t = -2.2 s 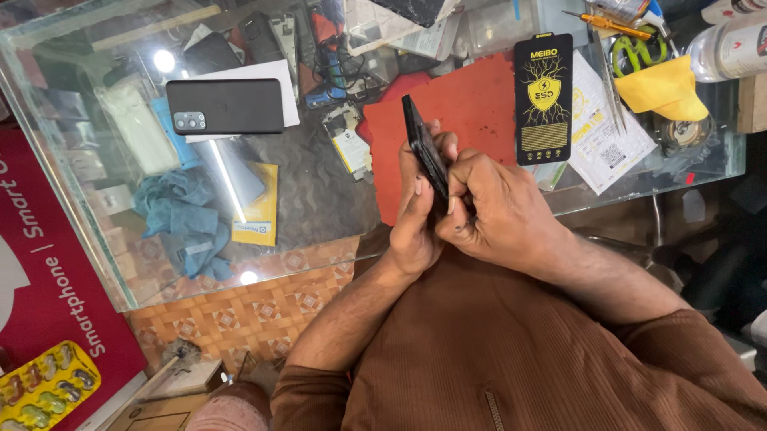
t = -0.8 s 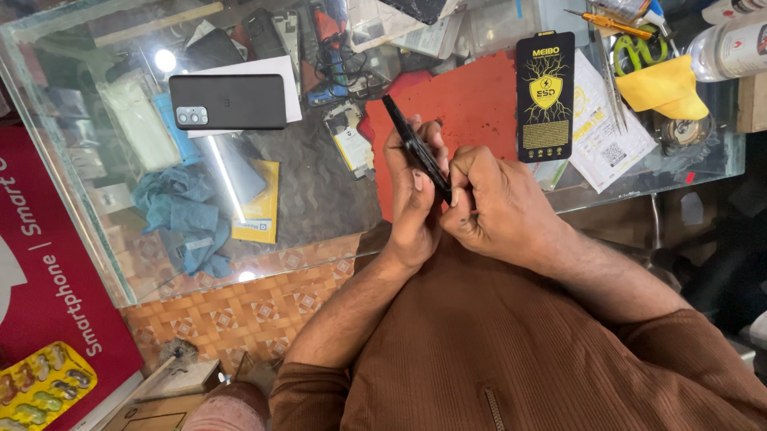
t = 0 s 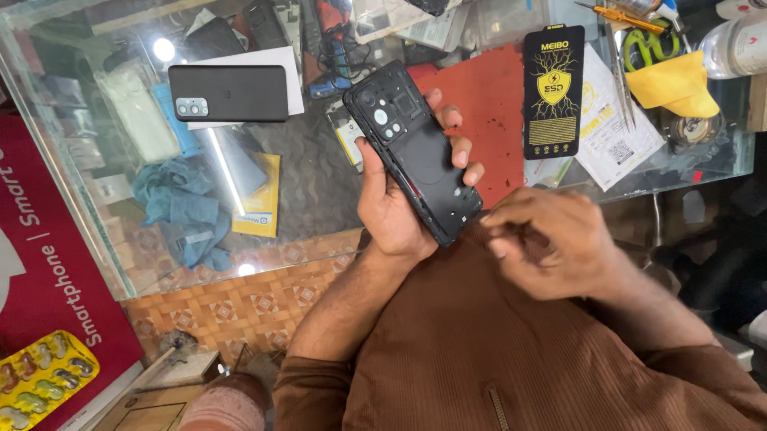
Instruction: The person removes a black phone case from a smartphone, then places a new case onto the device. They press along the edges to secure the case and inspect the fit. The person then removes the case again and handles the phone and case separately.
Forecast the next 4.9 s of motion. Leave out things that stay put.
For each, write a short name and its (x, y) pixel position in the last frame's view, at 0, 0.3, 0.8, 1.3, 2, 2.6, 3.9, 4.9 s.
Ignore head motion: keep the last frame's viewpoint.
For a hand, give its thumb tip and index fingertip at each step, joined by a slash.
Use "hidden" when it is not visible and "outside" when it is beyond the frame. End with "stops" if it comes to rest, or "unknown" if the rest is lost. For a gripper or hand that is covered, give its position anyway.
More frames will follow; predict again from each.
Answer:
black smartphone with exposed back: (412, 153) (408, 142) (411, 150) (413, 142) (397, 152) (286, 250) (292, 227) (387, 179)
black phone back cover: (228, 93) (228, 93) (228, 93) (228, 93) (228, 93) (228, 93) (321, 113) (386, 179)
small black camera lens cover: (381, 117) (382, 121) hidden hidden hidden (243, 243) (252, 215) hidden
left hand: (353, 140)/(433, 102) (362, 155)/(421, 99) (408, 198)/(400, 104) (414, 172)/(399, 96) (358, 163)/(390, 97) (236, 266)/(277, 203) (241, 238)/(297, 191) (389, 176)/(381, 142)
right hand: (493, 236)/(493, 218) (456, 225)/(463, 211) (460, 216)/(476, 205) (470, 205)/(479, 192) (480, 204)/(488, 205) (310, 141)/(299, 86) (357, 131)/(354, 102) (416, 207)/(426, 160)

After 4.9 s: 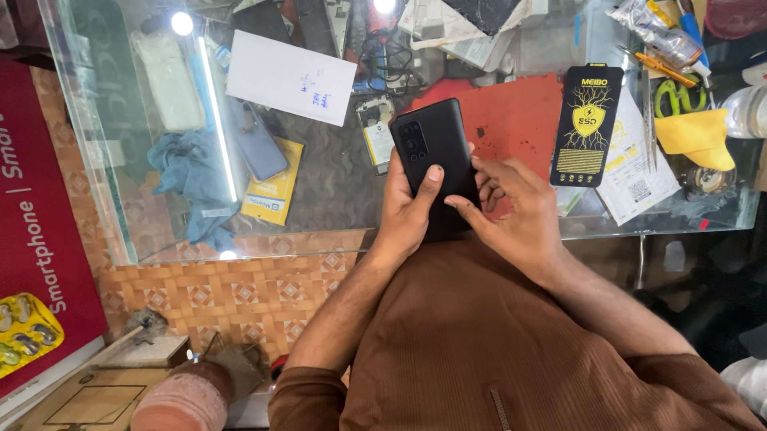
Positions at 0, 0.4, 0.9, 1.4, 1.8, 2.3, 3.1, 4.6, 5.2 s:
black smartphone with exposed back: (431, 170) (447, 180) (437, 162) (405, 196) (361, 216) (359, 214) (367, 210) (459, 167) (457, 193)
black phone back cover: (437, 168) (450, 179) (458, 191) (366, 37) (236, 74) (235, 82) (251, 97) (291, 95) (291, 95)
small black camera lens cover: hidden hidden hidden (379, 160) (324, 182) (322, 179) (335, 174) (485, 136) (482, 105)
left hand: (437, 166)/(430, 133) (451, 181)/(439, 145) (395, 178)/(427, 136) (320, 200)/(397, 148) (271, 249)/(346, 169) (266, 243)/(348, 162) (283, 225)/(352, 157) (481, 195)/(447, 116) (465, 205)/(476, 157)
right hand: (453, 202)/(472, 158) (473, 166)/(496, 102) (480, 163)/(490, 137) (427, 45)/(441, 42) (288, 108)/(287, 102) (296, 119)/(291, 116) (328, 138)/(309, 136) (483, 169)/(492, 134) (488, 95)/(487, 82)

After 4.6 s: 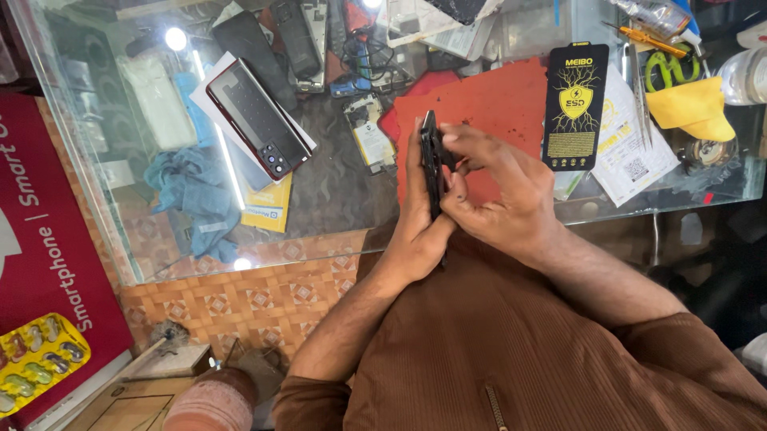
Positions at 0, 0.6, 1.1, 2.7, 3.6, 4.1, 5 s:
black smartphone with exposed back: (433, 174) (437, 199) (433, 199) (391, 212) (286, 267) (313, 252) (429, 198)
black phone back cover: (256, 120) (256, 120) (256, 120) (256, 120) (242, 108) (296, 90) (430, 197)
small black camera lens cover: (446, 146) (449, 109) (447, 122) (505, 6) (508, 14) stops
left hand: (458, 200)/(415, 124) (444, 211)/(454, 159) (442, 213)/(447, 162) (394, 225)/(409, 173) (257, 278)/(288, 224) (275, 255)/(319, 210) (421, 198)/(425, 156)
right hand: (455, 176)/(457, 141) (458, 96)/(455, 83) (435, 135)/(430, 116) (502, 25)/outside (263, 123)/(271, 66) (307, 94)/(312, 81) (473, 202)/(441, 194)

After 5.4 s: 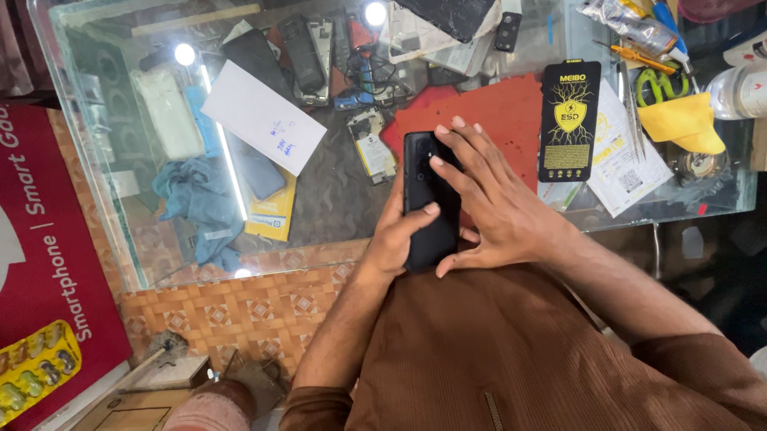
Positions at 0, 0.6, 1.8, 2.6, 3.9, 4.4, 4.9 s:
black smartphone with exposed back: (429, 201) (433, 205) (469, 227) (473, 247) (450, 210) (427, 173) (415, 159)
black phone back cover: (433, 201) (436, 205) (473, 227) (476, 250) (454, 210) (430, 174) (414, 162)
left hand: (433, 212)/(425, 150) (445, 211)/(432, 154) (464, 255)/(482, 202) (440, 269)/(467, 251) (439, 190)/(472, 172) (385, 161)/(425, 126) (371, 166)/(414, 114)
right hand: (438, 275)/(433, 159) (435, 270)/(432, 154) (479, 227)/(475, 191) (498, 219)/(479, 204) (478, 148)/(446, 118) (470, 245)/(487, 198) (442, 256)/(464, 203)

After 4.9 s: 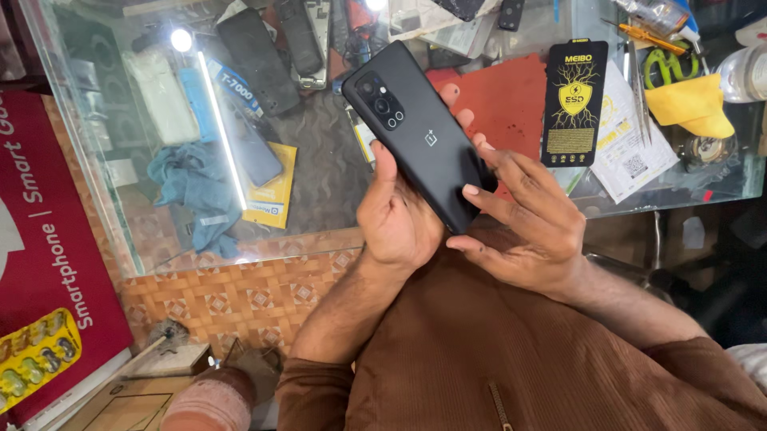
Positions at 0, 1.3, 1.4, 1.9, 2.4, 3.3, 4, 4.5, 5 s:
black smartphone with exposed back: (419, 138) (432, 142) (433, 142) (434, 144) (438, 148) (441, 182) (426, 163) (410, 194) (423, 204)
black phone back cover: (419, 138) (437, 141) (437, 141) (439, 143) (443, 147) (443, 182) (426, 163) (410, 194) (423, 204)
left hand: (374, 145)/(419, 91) (466, 209)/(396, 103) (466, 210)/(394, 103) (466, 213)/(393, 105) (470, 214)/(403, 100) (453, 254)/(453, 146) (442, 225)/(434, 144) (390, 229)/(428, 148) (392, 243)/(450, 159)
right hand: (447, 240)/(471, 184) (481, 240)/(477, 196) (480, 242)/(477, 197) (478, 244)/(476, 198) (481, 239)/(477, 199) (466, 254)/(473, 221) (459, 248)/(458, 205) (508, 33)/outside (494, 37)/outside

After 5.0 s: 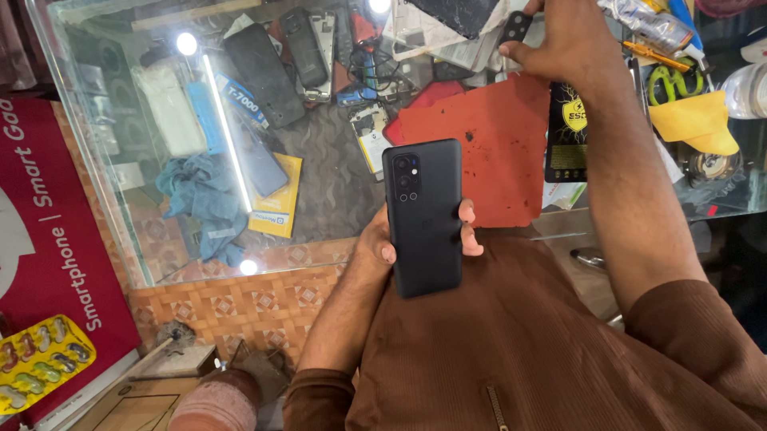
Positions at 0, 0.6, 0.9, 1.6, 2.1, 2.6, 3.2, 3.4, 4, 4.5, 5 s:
black smartphone with exposed back: (424, 218) (447, 232) (478, 217) (467, 228) (453, 180) (450, 177) (428, 177) (417, 176) (418, 177) (437, 166) (445, 141)
black phone back cover: (424, 218) (449, 232) (481, 217) (471, 228) (455, 180) (452, 177) (484, 155) (474, 163) (504, 155) (502, 172) (472, 205)
small black camera lens cover: (514, 30) (527, 20) stops
left hand: (394, 257)/(451, 173) (422, 292)/(462, 212) (459, 282)/(474, 179) (455, 285)/(470, 179) (470, 224)/(426, 124) (465, 218)/(423, 123) (427, 199)/(422, 140) (440, 186)/(420, 148) (436, 173)/(416, 140) (452, 155)/(411, 120) (456, 170)/(454, 159)
right hand: (496, 50)/(525, 5) (511, 51)/(523, 17) (509, 201)/(476, 142) (498, 192)/(472, 156) (462, 190)/(463, 152) (458, 191)/(457, 152) (494, 145)/(494, 116) (488, 153)/(488, 134) (517, 131)/(514, 126) (521, 150)/(522, 136) (481, 186)/(482, 173)

